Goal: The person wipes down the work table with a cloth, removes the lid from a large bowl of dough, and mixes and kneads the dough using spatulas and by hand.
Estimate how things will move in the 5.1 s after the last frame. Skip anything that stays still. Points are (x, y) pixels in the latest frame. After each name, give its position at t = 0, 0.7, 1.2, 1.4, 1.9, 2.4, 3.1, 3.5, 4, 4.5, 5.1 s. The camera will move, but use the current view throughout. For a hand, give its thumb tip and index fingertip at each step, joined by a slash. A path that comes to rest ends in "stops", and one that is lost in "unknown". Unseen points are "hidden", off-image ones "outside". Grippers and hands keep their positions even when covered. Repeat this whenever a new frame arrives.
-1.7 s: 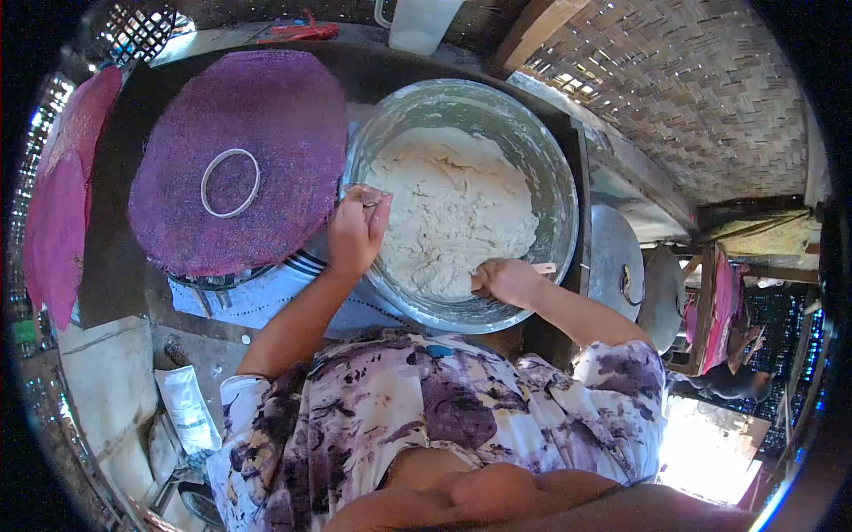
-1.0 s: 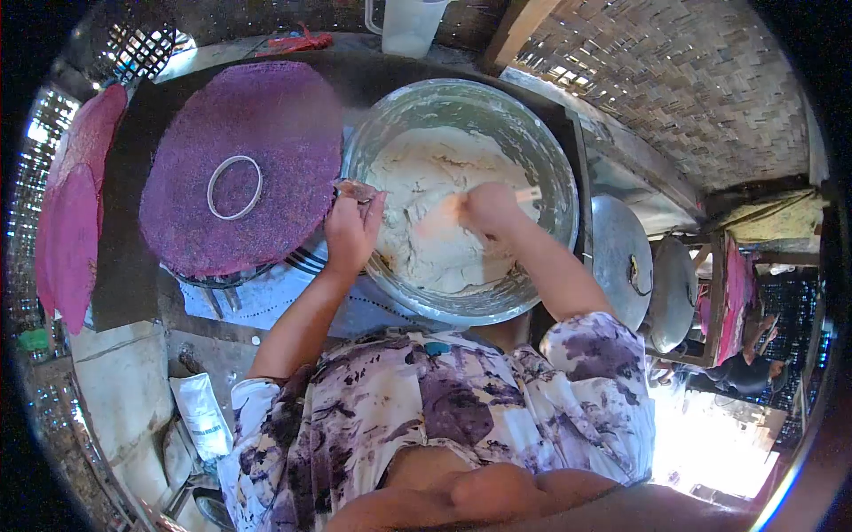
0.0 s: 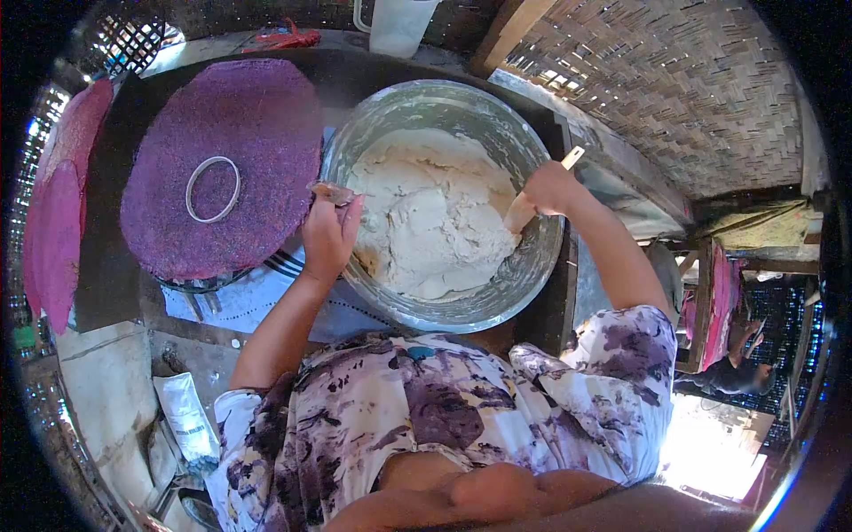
orange plastic spatula: (530, 202) (528, 225) (524, 246) (510, 257) (503, 244) (440, 218) (462, 201) (520, 237) (509, 242) (494, 258) (473, 271)
right hand: (536, 204)/(542, 198) (513, 242)/(521, 234) (511, 258)/(521, 251) (499, 265)/(507, 259) (503, 247)/(512, 248) (457, 238)/(451, 219) (483, 197)/(481, 190) (536, 231)/(528, 225) (518, 242)/(521, 242) (493, 261)/(497, 257) (468, 278)/(474, 277)

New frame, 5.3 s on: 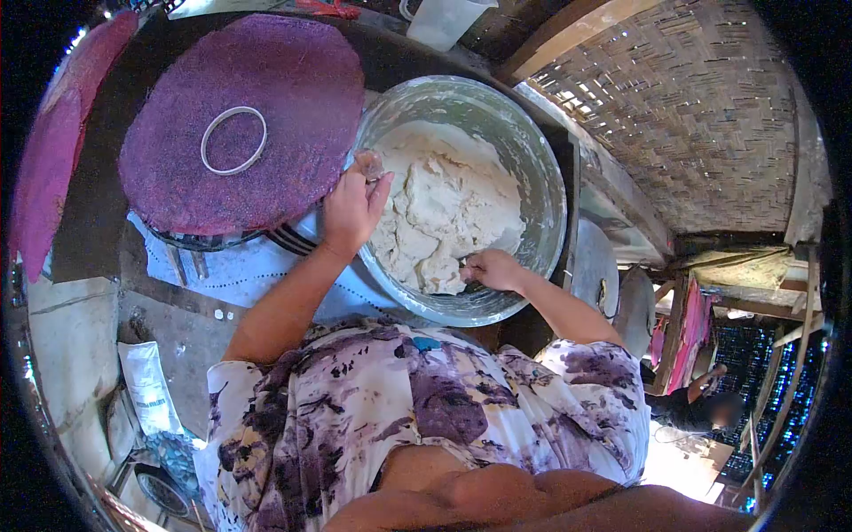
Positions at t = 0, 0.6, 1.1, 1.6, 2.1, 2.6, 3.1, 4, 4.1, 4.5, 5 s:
orange plastic spatula: (467, 270) (465, 254) (472, 183) (490, 228) (481, 216) (540, 266) (520, 275) (505, 225) (499, 221) (464, 204) (533, 253)
long wooden spatula: (370, 168) (368, 167) (367, 166) (370, 165) (369, 164) (382, 169) (388, 176) (387, 185) (387, 185) (385, 178) (388, 177)
mass of white dough: (445, 206) (448, 196) (441, 202) (445, 200) (441, 202) (444, 205) (444, 205) (441, 191) (437, 191) (441, 189) (438, 201)
left hand: (390, 181)/(372, 167) (390, 180)/(372, 174) (390, 180)/(371, 171) (389, 182)/(369, 170) (390, 182)/(371, 178) (395, 189)/(382, 174) (393, 187)/(390, 174) (399, 189)/(391, 184) (399, 188)/(390, 185) (397, 186)/(386, 177) (398, 189)/(390, 172)
right hand: (463, 274)/(467, 274) (463, 268)/(467, 259) (479, 207)/(474, 216) (501, 239)/(509, 240) (489, 229)/(497, 230) (540, 272)/(533, 284) (511, 282)/(515, 288) (498, 223)/(499, 227) (489, 227)/(494, 225) (456, 239)/(458, 233) (533, 267)/(528, 274)

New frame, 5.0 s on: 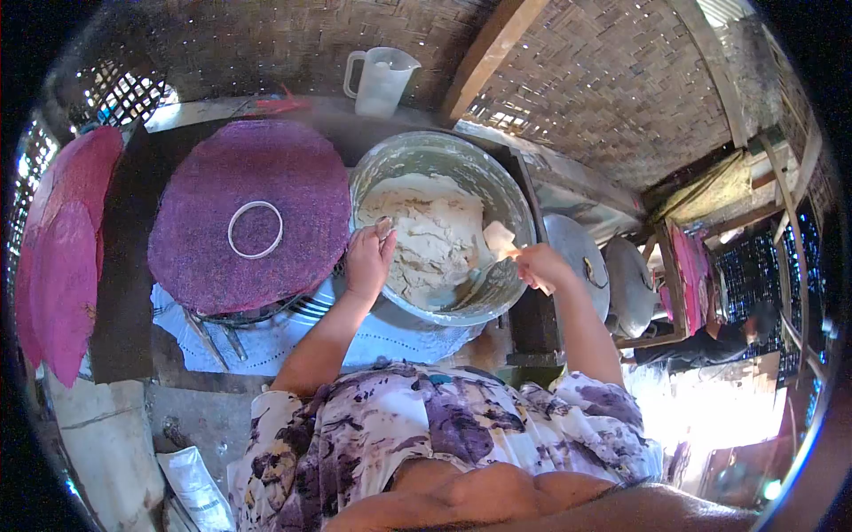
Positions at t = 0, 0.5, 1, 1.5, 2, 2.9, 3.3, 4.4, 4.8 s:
orange plastic spatula: (511, 251) (477, 282) (480, 271) (482, 241) (444, 224) (492, 214) (471, 234) (470, 259) (488, 252)
long wooden spatula: (383, 229) (367, 225) (368, 237) (367, 231) (364, 227) (360, 232) (359, 228) stops
left hand: (394, 235)/(384, 225) (382, 233)/(370, 221) (379, 243)/(369, 235) (381, 241)/(364, 225) (379, 241)/(363, 224) (378, 237)/(366, 233) (378, 237)/(367, 235) (377, 240)/(366, 238) (377, 235)/(366, 231)
right hand: (516, 262)/(514, 269) (479, 278)/(474, 278) (478, 257)/(473, 264) (475, 245)/(480, 251) (445, 254)/(448, 252) (500, 223)/(498, 222) (480, 256)/(476, 252) (486, 283)/(477, 283) (510, 269)/(505, 259)

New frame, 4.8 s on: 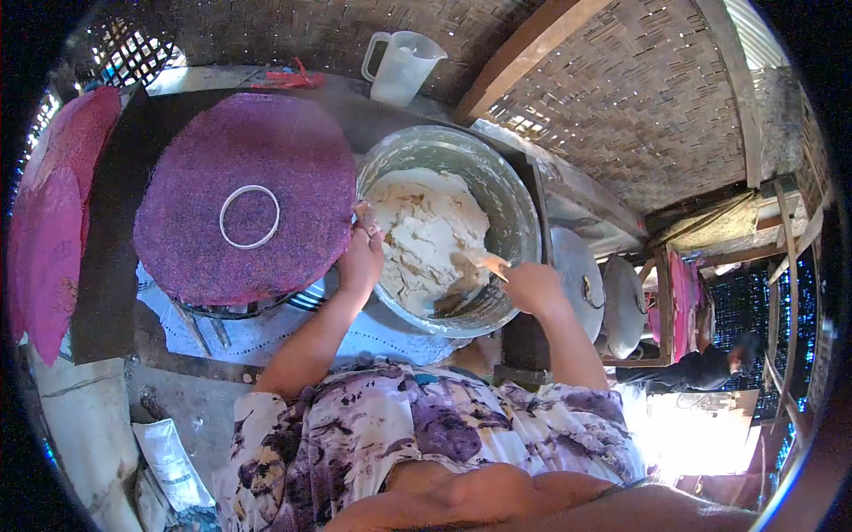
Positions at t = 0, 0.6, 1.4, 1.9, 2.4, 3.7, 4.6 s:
orange plastic spatula: (494, 265) (485, 250) (459, 257) (488, 241) (435, 223) (502, 248) (489, 266)
right hand: (515, 286)/(510, 274) (478, 276)/(483, 275) (469, 281)/(467, 275) (515, 263)/(509, 250) (441, 225)/(457, 229) (514, 253)/(523, 249) (503, 263)/(507, 256)

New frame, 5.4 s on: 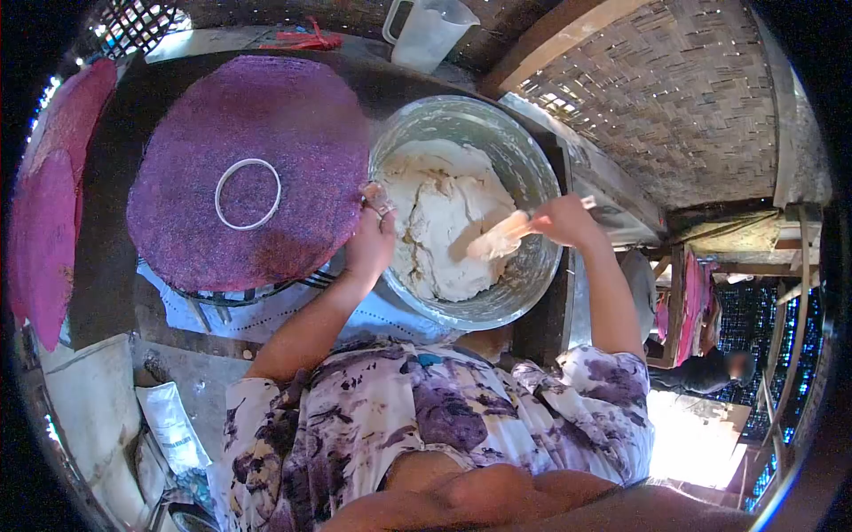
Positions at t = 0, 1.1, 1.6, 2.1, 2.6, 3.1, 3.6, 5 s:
orange plastic spatula: (516, 227) (455, 277) (476, 271) (427, 262) (454, 262) (476, 267) (509, 265) (516, 261)
long wooden spatula: (377, 201) (387, 215) (414, 199) (404, 151) (437, 174) (471, 158) (454, 133) (454, 133)
mass of white dough: (446, 218) (459, 218) (467, 218) (465, 216) (467, 218) (472, 229) (456, 221) (453, 221)
left hand: (395, 213)/(384, 208) (414, 223)/(412, 213) (440, 214)/(437, 204) (458, 164)/(458, 151) (470, 186)/(468, 173) (493, 176)/(476, 162) (397, 219)/(402, 212) (390, 227)/(386, 220)
right hand: (530, 230)/(537, 223) (459, 283)/(467, 279) (492, 278)/(495, 279) (448, 275)/(447, 273) (474, 283)/(475, 279) (493, 281)/(495, 282) (526, 293)/(525, 295) (527, 289)/(523, 291)

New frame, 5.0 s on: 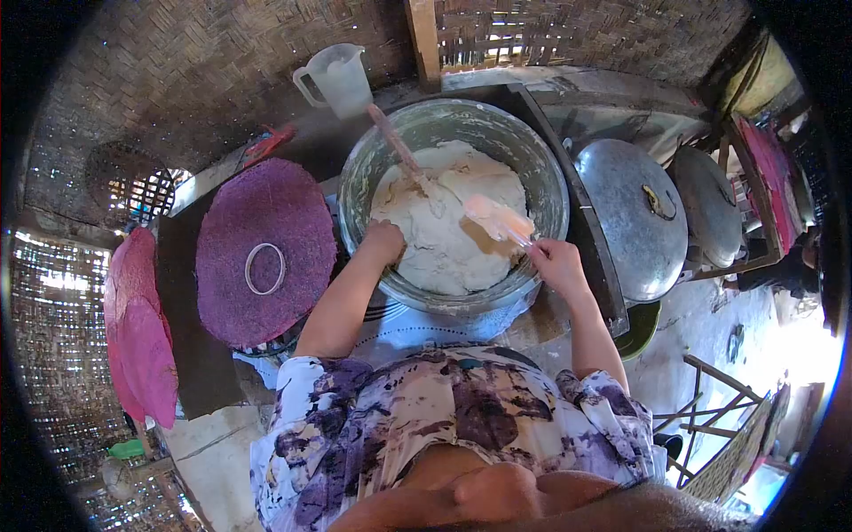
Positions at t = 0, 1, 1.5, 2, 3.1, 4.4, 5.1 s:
orange plastic spatula: (509, 226) (434, 242) (381, 229) (402, 262) (415, 237) (499, 200) (526, 208)
mass of white dough: (450, 217) (441, 212) (448, 210) (427, 211) (435, 215) (429, 225) (437, 218)
left hand: (394, 250)/(392, 245) (385, 333)/(383, 309) (383, 270)/(374, 247) (386, 271)/(375, 245) (386, 271)/(376, 247) (385, 268)/(367, 246) (405, 150)/(394, 146)
right hand: (530, 248)/(534, 252) (456, 255)/(460, 252) (392, 242)/(395, 237) (418, 275)/(424, 275) (420, 254)/(427, 253) (533, 222)/(535, 223) (544, 214)/(549, 214)

